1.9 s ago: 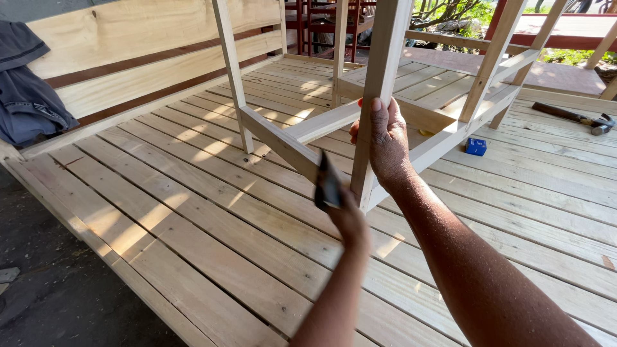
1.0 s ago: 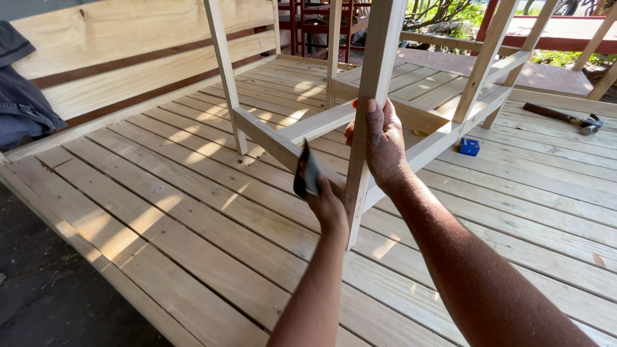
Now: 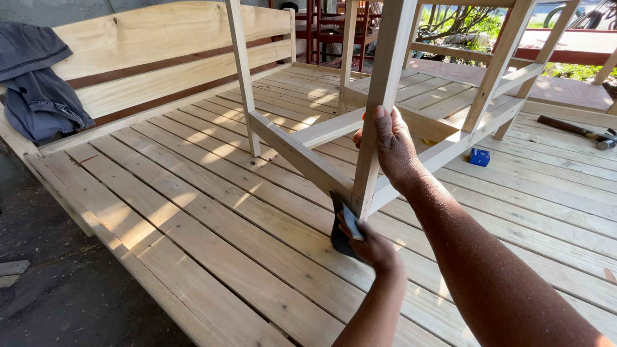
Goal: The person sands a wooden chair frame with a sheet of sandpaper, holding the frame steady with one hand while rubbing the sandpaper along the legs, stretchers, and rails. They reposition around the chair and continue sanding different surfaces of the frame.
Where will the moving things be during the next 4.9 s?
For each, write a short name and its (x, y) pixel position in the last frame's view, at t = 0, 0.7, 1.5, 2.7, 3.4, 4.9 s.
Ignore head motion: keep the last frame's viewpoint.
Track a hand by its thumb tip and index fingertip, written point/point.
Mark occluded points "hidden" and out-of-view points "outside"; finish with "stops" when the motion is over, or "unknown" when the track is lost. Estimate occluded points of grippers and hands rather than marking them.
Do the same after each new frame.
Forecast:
dark sandpaper sheet: (344, 224) (347, 205) (347, 188) (369, 111) (341, 105) (332, 107)
left hand: (358, 210)/(343, 198) (357, 204)/(342, 196) (376, 190)/(359, 165) (384, 129)/(352, 92) (352, 124)/(323, 82) (338, 121)/(313, 87)
right hand: (380, 106)/(367, 117) (378, 107)/(365, 118) (401, 115)/(367, 136) (379, 177)/(381, 169) (346, 174)/(352, 173) (400, 158)/(396, 164)

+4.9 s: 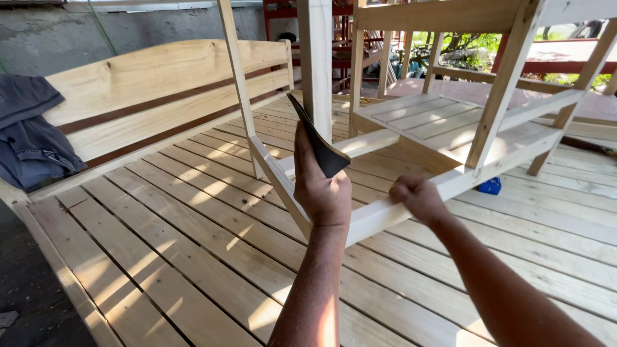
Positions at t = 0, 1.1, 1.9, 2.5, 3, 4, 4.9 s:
dark sandpaper sheet: (321, 143) (313, 154) (272, 148) (272, 145) (257, 140) (215, 153) (214, 138)
unfinished wooden chair frame: (415, 147) (409, 136) (409, 129) (437, 136) (433, 129) (430, 150) (470, 37)
left hand: (329, 156)/(298, 124) (323, 159)/(288, 136) (280, 149)/(247, 132) (267, 134)/(240, 133) (252, 126)/(228, 128) (264, 186)/(247, 134) (262, 155)/(253, 120)
right hand: (402, 186)/(399, 191) (468, 144)/(473, 141) (461, 165)/(467, 164) (452, 174)/(458, 179) (444, 174)/(448, 179) (468, 212)/(473, 221) (286, 73)/(294, 68)

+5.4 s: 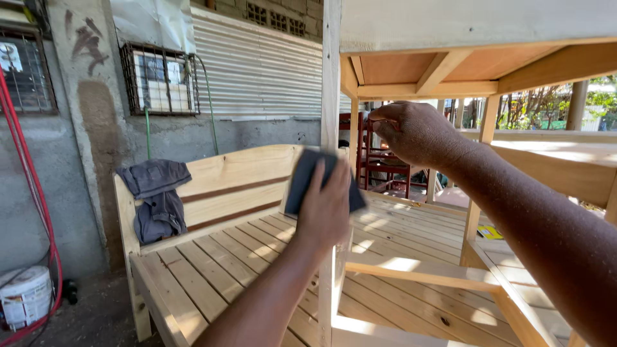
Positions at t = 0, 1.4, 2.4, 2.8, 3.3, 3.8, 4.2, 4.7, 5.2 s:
dark sandpaper sheet: (318, 181) (400, 150) (342, 206) (346, 161) (391, 110) (418, 86) (422, 94) (416, 116) (426, 162)
unfinished wooden chair frame: (521, 173) (529, 168) (520, 169) (519, 165) (522, 168) (558, 167) (569, 169) (567, 171) (564, 171)
left hand: (342, 215)/(339, 183) (374, 145)/(379, 141) (304, 178)/(306, 183) (312, 177)/(319, 177) (359, 127)/(353, 104) (391, 100)/(380, 79) (394, 101)/(384, 79) (391, 102)/(382, 80) (394, 99)/(385, 77)
right hand: (373, 125)/(372, 119) (437, 146)/(408, 138) (339, 217)/(331, 207) (336, 164)/(336, 147) (381, 129)/(370, 128) (410, 85)/(385, 93) (415, 85)/(395, 94) (407, 89)/(398, 97) (429, 144)/(420, 133)

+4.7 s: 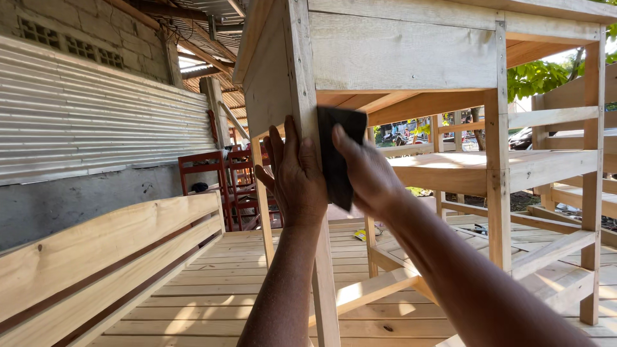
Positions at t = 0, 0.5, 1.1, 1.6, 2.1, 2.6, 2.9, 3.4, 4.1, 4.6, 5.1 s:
dark sandpaper sheet: (338, 150) (349, 191) (336, 216) (319, 175) (316, 165) (317, 153) (316, 154) (312, 139) (315, 194) (310, 187) (313, 182)
unfinished wooden chair frame: (439, 177) (439, 178) (429, 178) (420, 179) stops
left hand: (306, 140)/(286, 119) (312, 136)/(292, 116) (298, 133)/(279, 115) (287, 142)/(278, 138) (283, 143)/(276, 140) (287, 142)/(278, 140) (286, 143)/(277, 144) (286, 143)/(274, 142) (280, 144)/(269, 144) stops
right hand: (333, 127)/(311, 134) (353, 174)/(332, 165) (330, 182)/(306, 181) (316, 158)/(291, 159) (317, 158)/(296, 160) (316, 146)/(295, 153) (312, 134)/(289, 144) (310, 127)/(288, 142) (314, 169)/(296, 176) (309, 180)/(292, 184) (313, 175)/(293, 177)

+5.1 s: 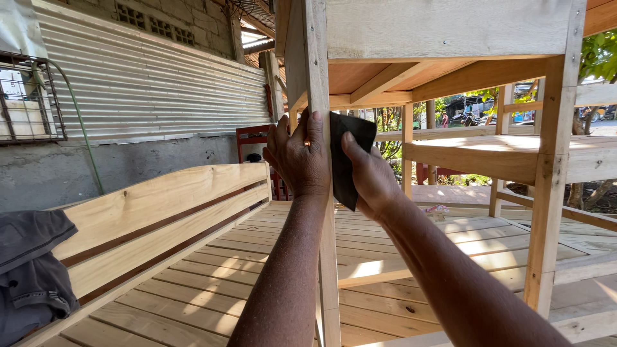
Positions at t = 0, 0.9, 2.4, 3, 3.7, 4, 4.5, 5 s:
dark sandpaper sheet: (348, 154) (346, 176) (352, 103) (351, 200) (347, 176) (349, 194) (345, 176) (344, 202)
right hand: (347, 146)/(329, 149) (344, 161)/(330, 166) (353, 94)/(331, 106) (347, 167)/(329, 168) (343, 169)/(328, 173) (345, 180)/(330, 186) (343, 172)/(329, 178) (341, 184)/(328, 179)

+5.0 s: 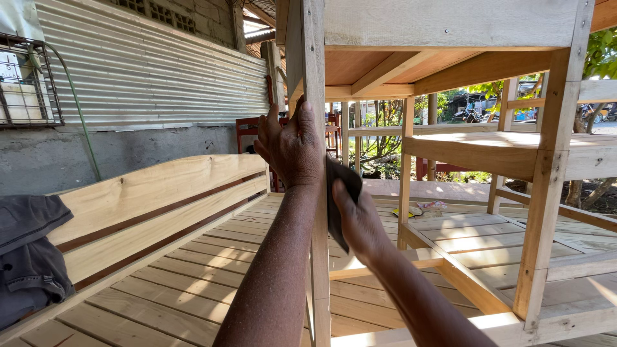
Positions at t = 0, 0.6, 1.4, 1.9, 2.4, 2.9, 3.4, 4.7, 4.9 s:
dark sandpaper sheet: (340, 195) (338, 181) (341, 143) (345, 89) (345, 109) (345, 227) (345, 210) (344, 238) (343, 259)
left hand: (306, 107)/(305, 108) (309, 106)/(306, 107) (312, 107)/(310, 108) (304, 114)/(309, 118) (308, 112)/(312, 118) (302, 108)/(312, 118) (311, 111)/(314, 116) (325, 148)/(318, 163) (324, 148)/(318, 162)
right hand: (338, 176)/(325, 171) (335, 176)/(321, 182) (337, 139)/(320, 145) (340, 87)/(315, 103) (340, 101)/(323, 111) (334, 198)/(322, 184) (337, 192)/(319, 190) (336, 236)/(320, 239) (337, 247)/(325, 240)

